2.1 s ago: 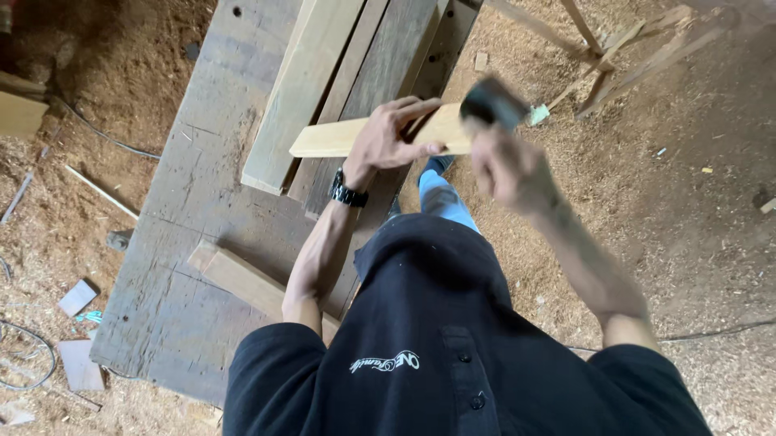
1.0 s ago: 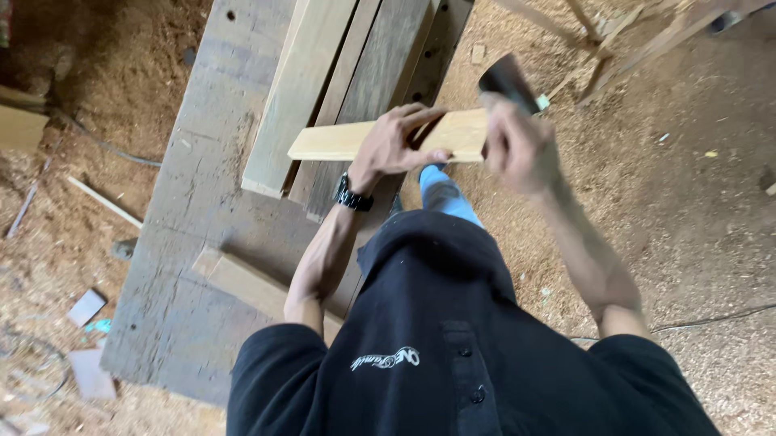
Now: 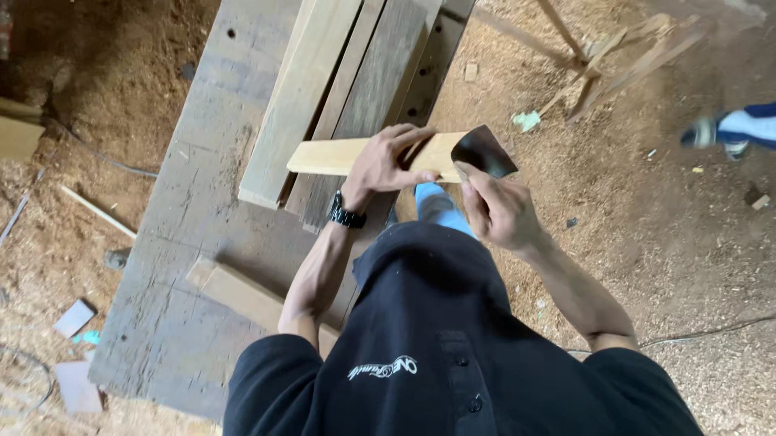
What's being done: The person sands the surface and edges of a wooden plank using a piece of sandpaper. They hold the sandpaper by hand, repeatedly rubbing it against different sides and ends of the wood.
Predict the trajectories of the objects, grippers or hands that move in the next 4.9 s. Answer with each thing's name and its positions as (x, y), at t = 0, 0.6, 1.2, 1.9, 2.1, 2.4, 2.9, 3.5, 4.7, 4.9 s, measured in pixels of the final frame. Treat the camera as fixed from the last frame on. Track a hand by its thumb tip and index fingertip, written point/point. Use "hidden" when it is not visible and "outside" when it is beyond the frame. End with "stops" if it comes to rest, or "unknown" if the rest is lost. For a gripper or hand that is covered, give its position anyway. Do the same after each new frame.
light yellow wooden plank: (390, 157) (384, 153) (384, 153) (378, 144) (376, 144) (375, 140) (374, 138) (376, 141) stops
dark sandpaper sheet: (484, 153) (475, 148) (477, 145) (483, 103) (469, 131) (467, 129) (478, 71) (471, 78) (477, 91) (475, 87)
left hand: (437, 182)/(430, 126) (434, 180)/(429, 124) (428, 179)/(424, 121) (426, 164)/(417, 108) (418, 167)/(412, 108) (416, 162)/(408, 103) (417, 153)/(408, 99) (419, 161)/(412, 109) (420, 173)/(413, 115) (419, 169)/(411, 113)
right hand: (470, 188)/(468, 177) (465, 183)/(462, 173) (471, 178)/(463, 174) (481, 130)/(484, 146) (465, 167)/(464, 170) (463, 165)/(459, 162) (471, 99)/(470, 109) (484, 101)/(475, 90) (471, 131)/(465, 113) (469, 126)/(460, 110)

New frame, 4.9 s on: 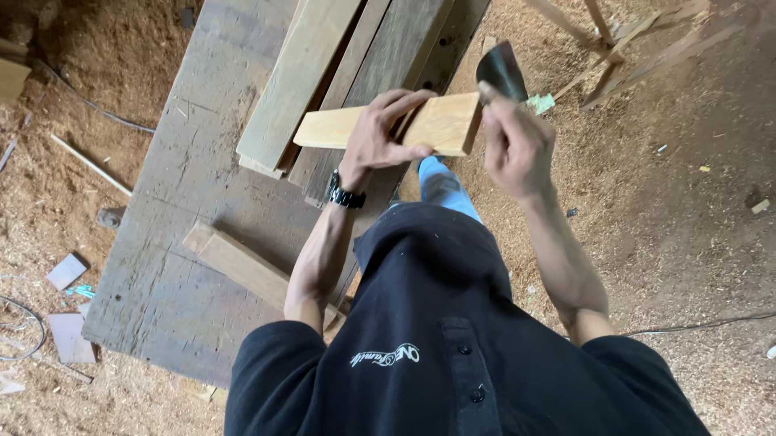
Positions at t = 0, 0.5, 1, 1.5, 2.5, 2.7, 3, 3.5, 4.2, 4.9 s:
dark sandpaper sheet: (501, 73) (509, 70) (506, 103) (508, 91) (499, 126) (507, 93) (508, 100) (499, 126) (509, 84) (510, 76)
left hand: (432, 157)/(427, 94) (438, 156)/(431, 94) (438, 149)/(431, 90) (442, 149)/(433, 91) (442, 144)/(433, 88) (445, 147)/(435, 89) (444, 153)/(434, 94) (441, 161)/(435, 99) (444, 148)/(433, 87) (443, 145)/(432, 85)
right hand: (489, 115)/(481, 97) (494, 106)/(488, 87) (479, 141)/(481, 122) (479, 126)/(475, 112) (467, 165)/(473, 145) (478, 123)/(473, 107) (475, 128)/(474, 130) (468, 155)/(462, 141) (473, 125)/(473, 127) (489, 107)/(484, 108)

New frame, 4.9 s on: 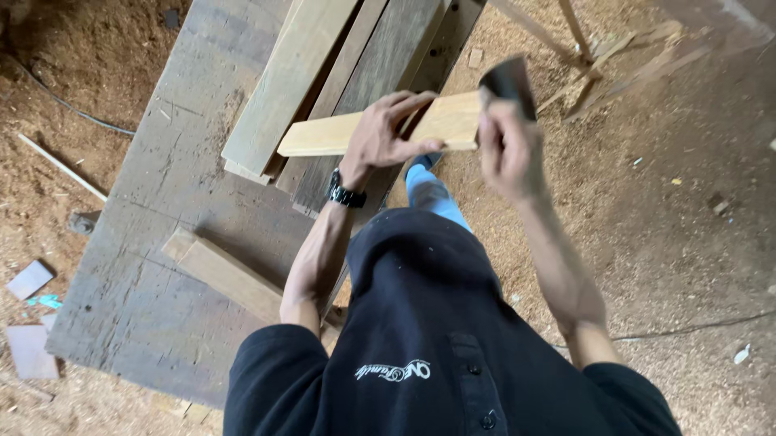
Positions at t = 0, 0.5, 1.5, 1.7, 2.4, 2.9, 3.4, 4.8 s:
light yellow wooden plank: (382, 131) (389, 134) (389, 132) (390, 135) (388, 127) (395, 127) stops
dark sandpaper sheet: (508, 88) (497, 125) (503, 119) (512, 93) (503, 110) (517, 79) (509, 95) (505, 90)
left hand: (441, 154)/(430, 95) (436, 159)/(430, 99) (439, 158)/(432, 101) (445, 154)/(432, 94) (440, 147)/(431, 88) (449, 144)/(437, 93) (447, 149)/(435, 90) (465, 156)/(452, 103)
right hand: (487, 118)/(482, 118) (480, 156)/(475, 153) (487, 147)/(482, 146) (497, 114)/(492, 118) (491, 128)/(488, 132) (494, 113)/(490, 119) (496, 119)/(489, 125) (506, 92)/(507, 105)

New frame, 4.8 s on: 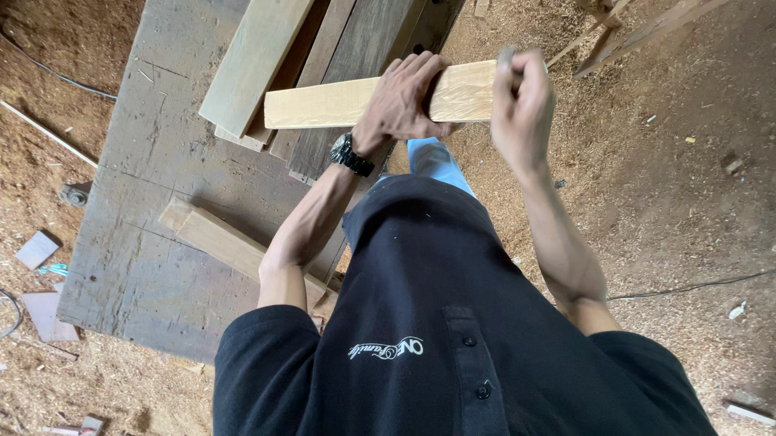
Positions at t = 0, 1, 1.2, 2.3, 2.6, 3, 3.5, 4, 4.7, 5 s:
light yellow wooden plank: (388, 101) (380, 101) (380, 103) (380, 108) (392, 102) (388, 104) (382, 104) (380, 106) (381, 112) (378, 118)
dark sandpaper sheet: (506, 58) (509, 57) (514, 59) (507, 38) (511, 78) (517, 39) (510, 68) (506, 44) (508, 71) (508, 65)
left hand: (461, 129)/(448, 72) (459, 138)/(450, 74) (463, 141)/(450, 78) (460, 133)/(442, 66) (469, 131)/(447, 52) (464, 139)/(448, 58) (457, 133)/(439, 59) (451, 139)/(443, 64) (459, 141)/(445, 69) (454, 152)/(444, 78)
right hand: (507, 61)/(507, 75) (510, 55)/(507, 69) (512, 61)/(509, 76) (510, 38)/(510, 55) (524, 54)/(522, 75) (528, 49)/(521, 63) (497, 94)/(493, 102) (497, 67)/(498, 77) (495, 83)/(495, 95) (495, 80)/(494, 91)

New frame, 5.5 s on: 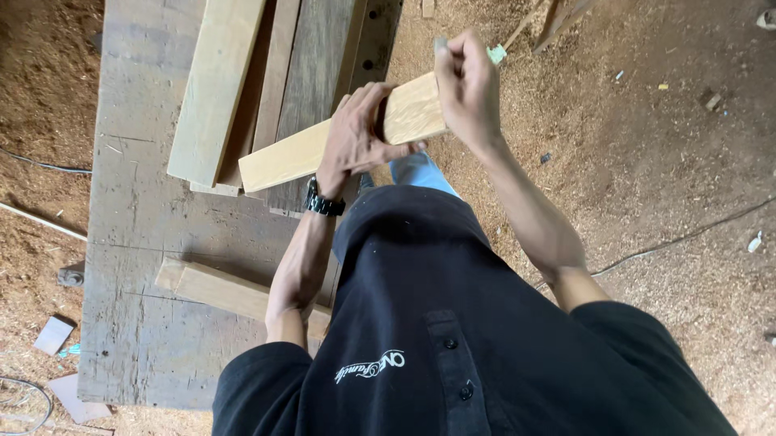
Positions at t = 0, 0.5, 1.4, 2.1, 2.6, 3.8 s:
dark sandpaper sheet: (441, 48) (446, 78) (443, 62) (438, 79) (425, 42) (440, 68)
left hand: (424, 154)/(394, 90) (414, 149)/(386, 86) (411, 161)/(388, 98) (405, 155)/(387, 94) (410, 157)/(395, 101) (405, 176)/(393, 116)
right hand: (437, 64)/(441, 78) (438, 96)/(442, 108) (432, 81)/(440, 93) (423, 105)/(428, 112) (414, 70)/(421, 83) (424, 102)/(428, 110)

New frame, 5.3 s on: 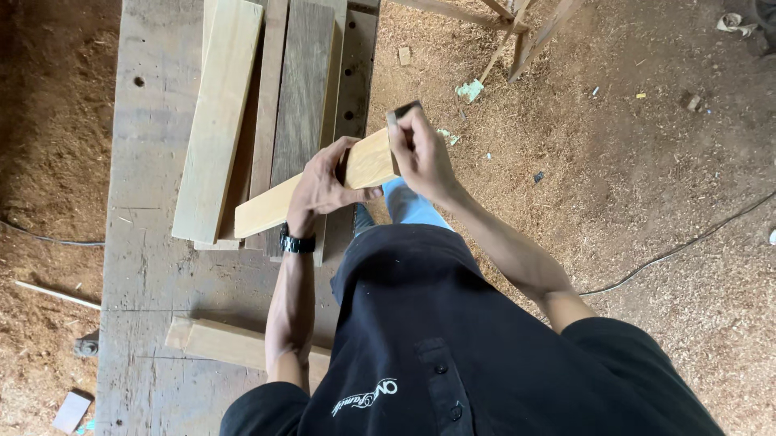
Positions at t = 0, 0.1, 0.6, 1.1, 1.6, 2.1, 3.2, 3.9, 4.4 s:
dark sandpaper sheet: (403, 115) (399, 107) (404, 165) (439, 108) (405, 118) (423, 126) (381, 103) (378, 113) (391, 141)
left hand: (380, 198)/(364, 150) (380, 199)/(365, 150) (378, 196)/(361, 143) (372, 209)/(365, 154) (351, 208)/(353, 152) (348, 211)/(349, 151) (376, 192)/(353, 130) (372, 201)/(361, 146) (365, 218)/(370, 164)
right hand: (392, 129)/(398, 139) (390, 118)/(396, 128) (406, 158)/(412, 166) (462, 103)/(464, 109) (420, 140)/(421, 142) (428, 112)/(418, 96) (393, 131)/(387, 125) (397, 179)/(384, 181) (406, 169)/(392, 173)

